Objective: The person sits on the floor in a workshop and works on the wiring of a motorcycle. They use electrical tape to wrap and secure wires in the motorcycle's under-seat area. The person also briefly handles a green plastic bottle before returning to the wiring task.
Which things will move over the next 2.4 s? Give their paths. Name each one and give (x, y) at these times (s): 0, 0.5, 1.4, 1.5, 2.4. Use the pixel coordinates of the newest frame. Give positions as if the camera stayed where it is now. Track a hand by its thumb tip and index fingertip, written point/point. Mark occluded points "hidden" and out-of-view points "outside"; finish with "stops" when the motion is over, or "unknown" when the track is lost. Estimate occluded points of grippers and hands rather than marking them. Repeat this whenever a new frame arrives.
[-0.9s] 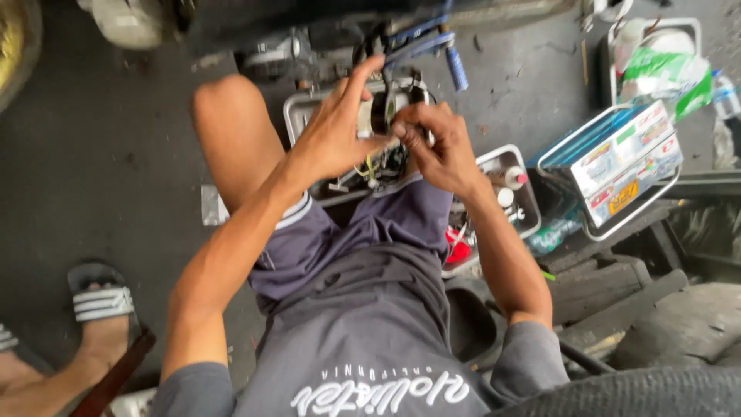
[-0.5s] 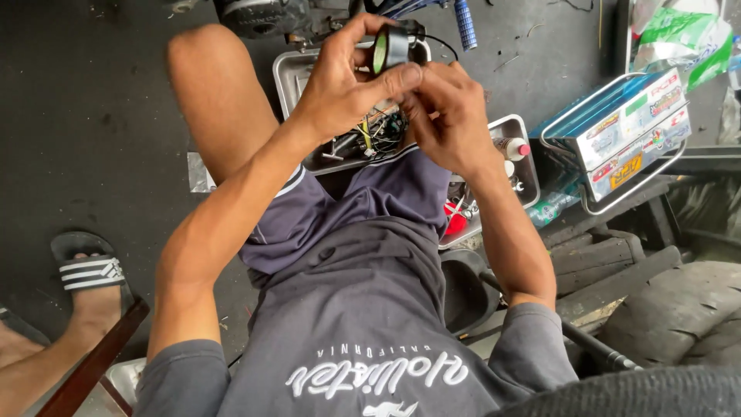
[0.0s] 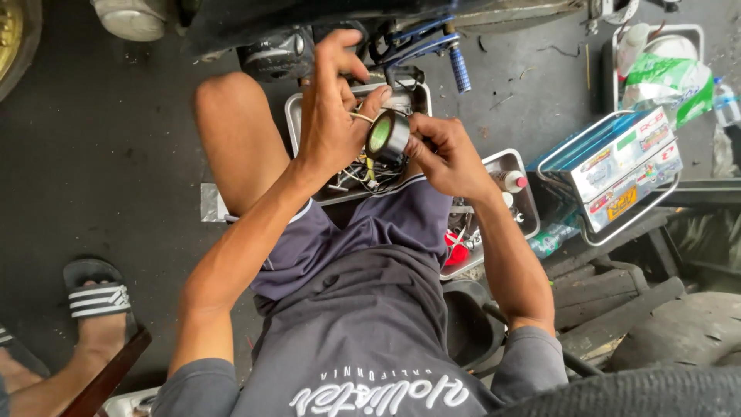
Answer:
black electrical tape roll: (388, 136) (390, 101) (395, 102) (401, 109) (418, 144)
thin motorcycle wires: (364, 117) (393, 127) (401, 128) (383, 129) (444, 110)
left hand: (387, 93)/(366, 74) (388, 128)/(390, 62) (397, 121)/(397, 65) (390, 107)/(392, 86) (412, 139)/(385, 138)
right hand: (400, 135)/(406, 148) (405, 128)/(398, 129) (410, 126)/(406, 139) (406, 131)/(406, 144) (462, 137)/(433, 114)

